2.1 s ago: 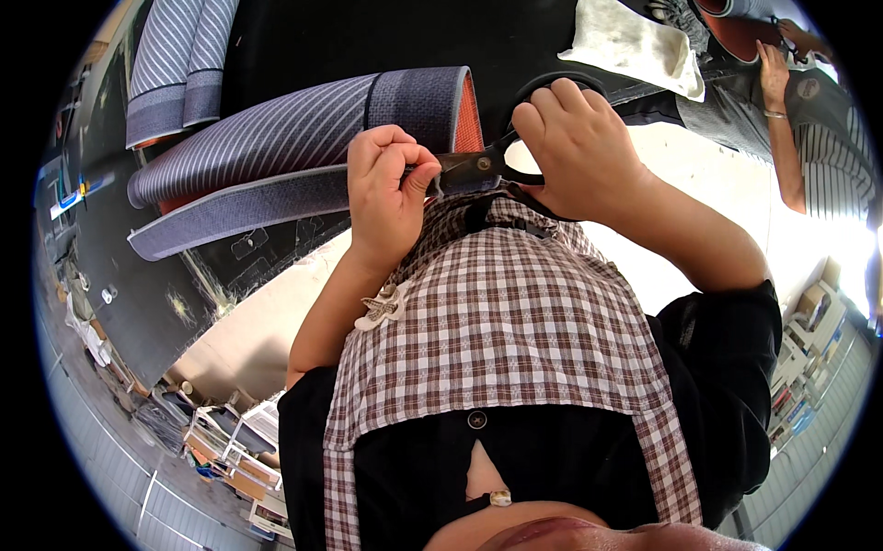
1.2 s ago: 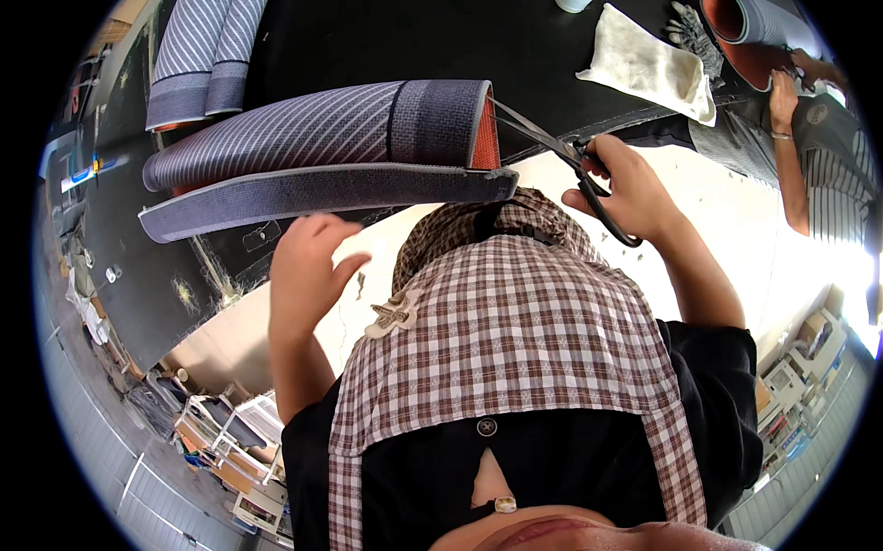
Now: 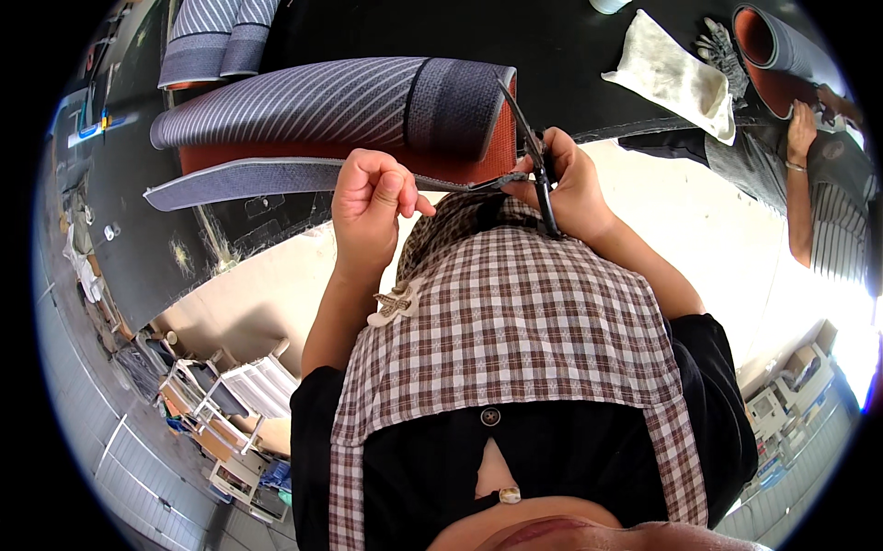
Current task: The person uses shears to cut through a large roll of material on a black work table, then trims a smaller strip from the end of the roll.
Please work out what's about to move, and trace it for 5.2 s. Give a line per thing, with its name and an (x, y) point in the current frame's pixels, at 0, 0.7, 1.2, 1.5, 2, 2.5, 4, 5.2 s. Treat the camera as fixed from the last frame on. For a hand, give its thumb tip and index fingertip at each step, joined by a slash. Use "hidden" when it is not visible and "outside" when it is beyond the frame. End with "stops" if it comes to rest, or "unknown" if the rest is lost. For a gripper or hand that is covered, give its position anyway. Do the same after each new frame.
black-handled metal shears: (535, 152) (535, 158) (542, 174) (532, 179) (526, 190) (536, 192) (579, 147) (558, 149)
left hand: (394, 167)/(399, 173) (462, 171)/(453, 155) (454, 177)/(438, 170) (452, 192)/(433, 194) (460, 211)/(429, 204) (472, 209)/(436, 210) (487, 200)/(467, 174) (471, 194)/(463, 189)
right hand: (506, 188)/(528, 158) (503, 189)/(527, 161) (542, 215)/(574, 157) (551, 199)/(573, 143) (548, 208)/(563, 151) (557, 217)/(574, 153) (541, 213)/(562, 179) (523, 214)/(547, 175)

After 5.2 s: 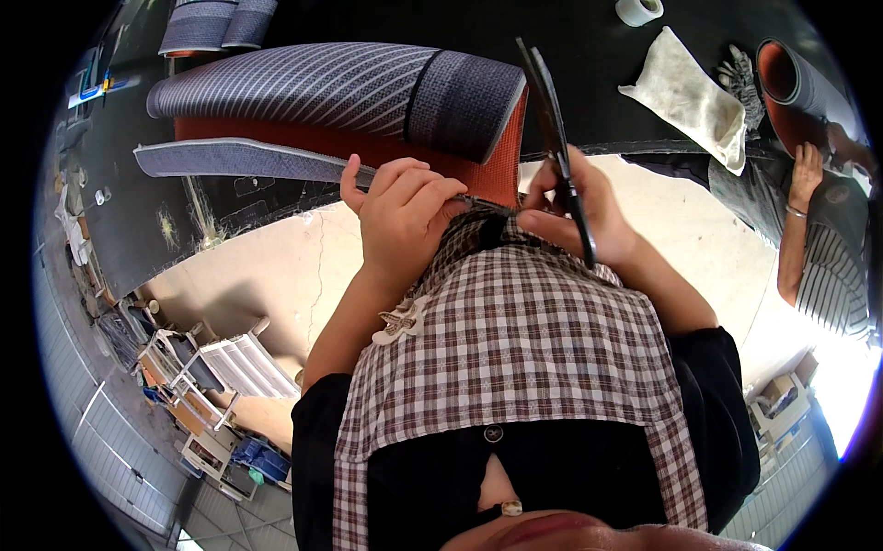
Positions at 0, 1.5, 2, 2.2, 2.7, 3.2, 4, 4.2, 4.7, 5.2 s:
black-handled metal shears: (561, 158) (558, 176) (550, 182) (560, 156) (546, 140) (534, 127) (515, 118) (519, 116) (517, 108) (526, 111)
rolled gray striped mat with red backing: (338, 110) (343, 107) (344, 105) (343, 104) (337, 107) (333, 106) (328, 101) (328, 97) stops
left hand: (466, 196)/(458, 190) (478, 160)/(460, 149) (480, 162)/(460, 154) (487, 176)/(473, 168) (466, 167)/(470, 161) (474, 235)/(452, 225) (459, 204)/(450, 200) (472, 192)/(453, 197) (463, 144)/(457, 157) (475, 182)/(474, 161)
right hand: (518, 222)/(547, 184) (553, 193)/(599, 181) (548, 202)/(592, 192) (536, 188)/(592, 185) (496, 176)/(527, 158) (486, 169)/(514, 149) (475, 171)/(497, 148) stops

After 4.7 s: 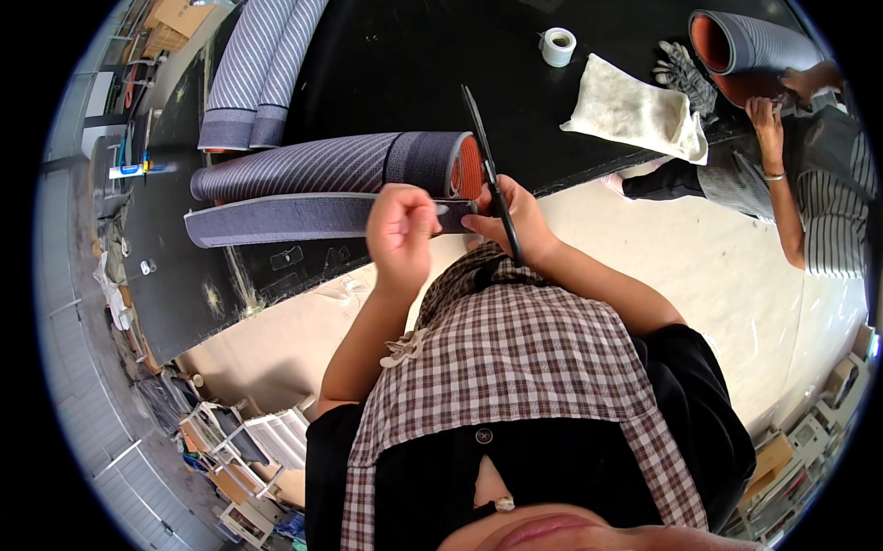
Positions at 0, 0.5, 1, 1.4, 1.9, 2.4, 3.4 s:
black-handled metal shears: (488, 168) (496, 169) (489, 169) (491, 177) (538, 229) (543, 241) (543, 246)
rolled gray striped mat with red backing: (338, 179) (339, 179) (336, 185) (332, 186) (343, 182) (357, 175) (356, 175)
left hand: (435, 204)/(433, 215) (458, 235)/(451, 217) (413, 297)/(408, 296) (386, 231)/(367, 226) (437, 241)/(424, 234) (463, 247)/(454, 235) (463, 244)/(457, 236)
right hand: (462, 222)/(480, 200) (464, 222)/(482, 202) (462, 225)/(479, 202) (466, 232)/(483, 209) (535, 263)/(564, 210) (562, 261)/(576, 212) (559, 263)/(583, 226)

